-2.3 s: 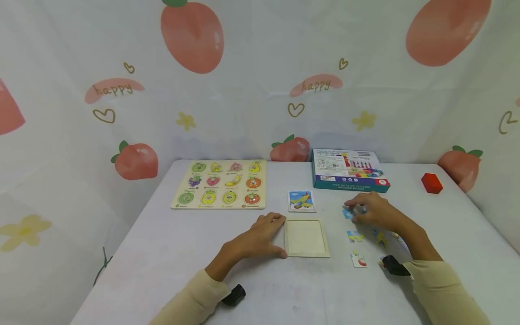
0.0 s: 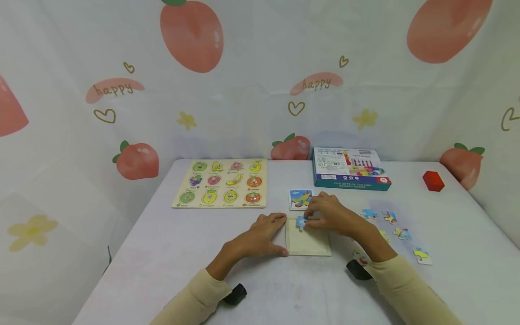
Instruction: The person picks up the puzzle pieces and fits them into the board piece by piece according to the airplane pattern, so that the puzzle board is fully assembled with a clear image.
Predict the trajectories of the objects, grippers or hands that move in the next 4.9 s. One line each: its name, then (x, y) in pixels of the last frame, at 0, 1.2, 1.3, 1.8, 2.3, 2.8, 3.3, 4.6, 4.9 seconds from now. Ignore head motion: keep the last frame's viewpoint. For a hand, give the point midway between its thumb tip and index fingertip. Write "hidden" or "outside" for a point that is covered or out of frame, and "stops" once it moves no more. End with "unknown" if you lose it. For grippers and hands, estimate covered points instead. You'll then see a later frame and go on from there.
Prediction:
right hand: (302, 226) (295, 227) (295, 227) (296, 227) (308, 222) (337, 221) (357, 217) (368, 220) (368, 221)

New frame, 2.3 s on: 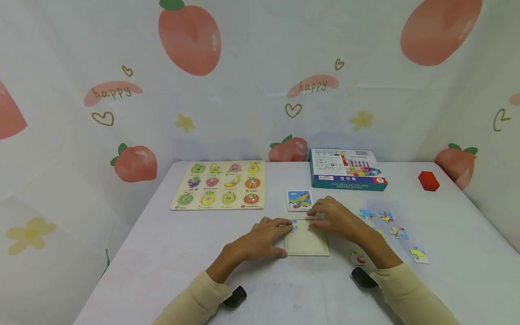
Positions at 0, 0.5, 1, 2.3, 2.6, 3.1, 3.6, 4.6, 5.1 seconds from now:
blue sky edge puzzle piece: (366, 214) (366, 214) (366, 214) (364, 214) (364, 215) (355, 214) (333, 219) (302, 223) (301, 223)
right hand: (306, 222) (335, 221) (355, 217) (365, 220) (365, 221) (355, 219) (333, 225) (304, 228) (302, 228)

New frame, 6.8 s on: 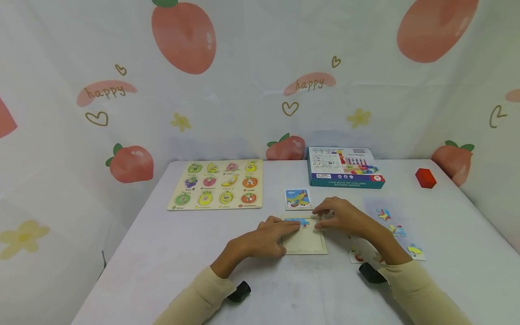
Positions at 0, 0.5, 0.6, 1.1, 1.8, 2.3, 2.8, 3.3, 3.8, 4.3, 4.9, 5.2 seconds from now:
blue corner puzzle piece with red and yellow airplane tail: (383, 214) (383, 214) (383, 214) (383, 214) (385, 215) (384, 215) (383, 215) (374, 213) (349, 217) (326, 222) (312, 224) (312, 224)
right hand: (311, 221) (354, 216) (361, 214) (385, 214) (387, 216) (386, 216) (385, 217) (377, 214) (350, 219) (328, 224) (313, 227) (312, 226)

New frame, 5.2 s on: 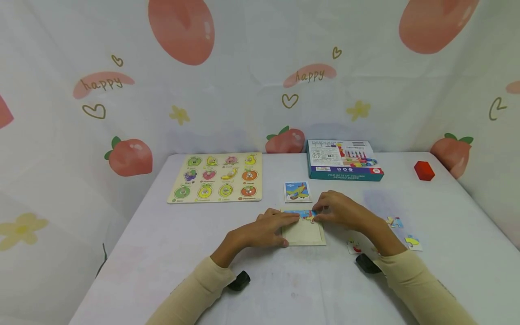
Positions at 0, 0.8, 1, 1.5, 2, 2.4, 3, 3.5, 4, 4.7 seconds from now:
blue and yellow edge puzzle piece: (350, 224) (350, 224) (350, 224) (350, 224) (350, 224) (350, 224) (350, 224) (350, 224) (344, 223) (317, 224)
right hand: (312, 219) (310, 218) (310, 218) (311, 218) (332, 224) (346, 230) (351, 230) (352, 231) (345, 227) (319, 226)

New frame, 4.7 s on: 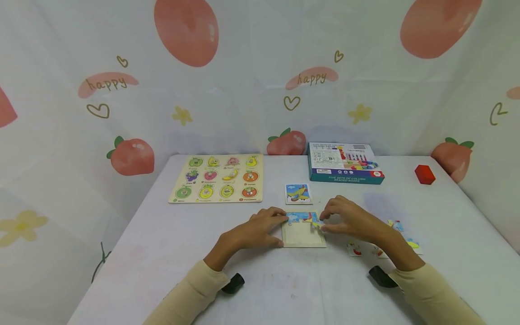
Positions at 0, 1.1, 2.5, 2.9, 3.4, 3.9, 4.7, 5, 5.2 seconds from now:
blue and yellow edge puzzle piece: (318, 226) (291, 228) stops
right hand: (319, 227) (291, 231) (292, 230) (292, 230) (295, 228) (326, 224) (370, 227) (376, 230) (377, 231)

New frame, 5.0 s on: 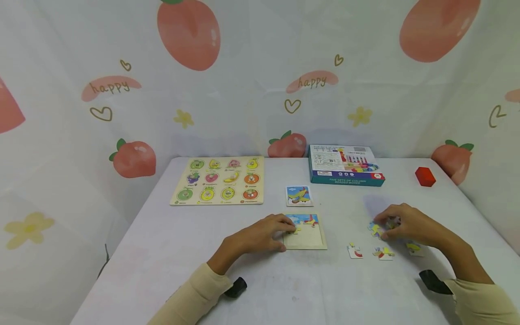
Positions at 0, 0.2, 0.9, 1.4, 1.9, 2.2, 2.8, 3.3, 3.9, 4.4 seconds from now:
yellow and blue airplane body puzzle piece: (375, 229) (375, 230) (375, 229) (368, 226) (346, 223) (331, 224) (313, 229) (305, 229) stops
right hand: (377, 232) (378, 233) (377, 234) (371, 232) (349, 228) (334, 229) (315, 232) (307, 233) stops

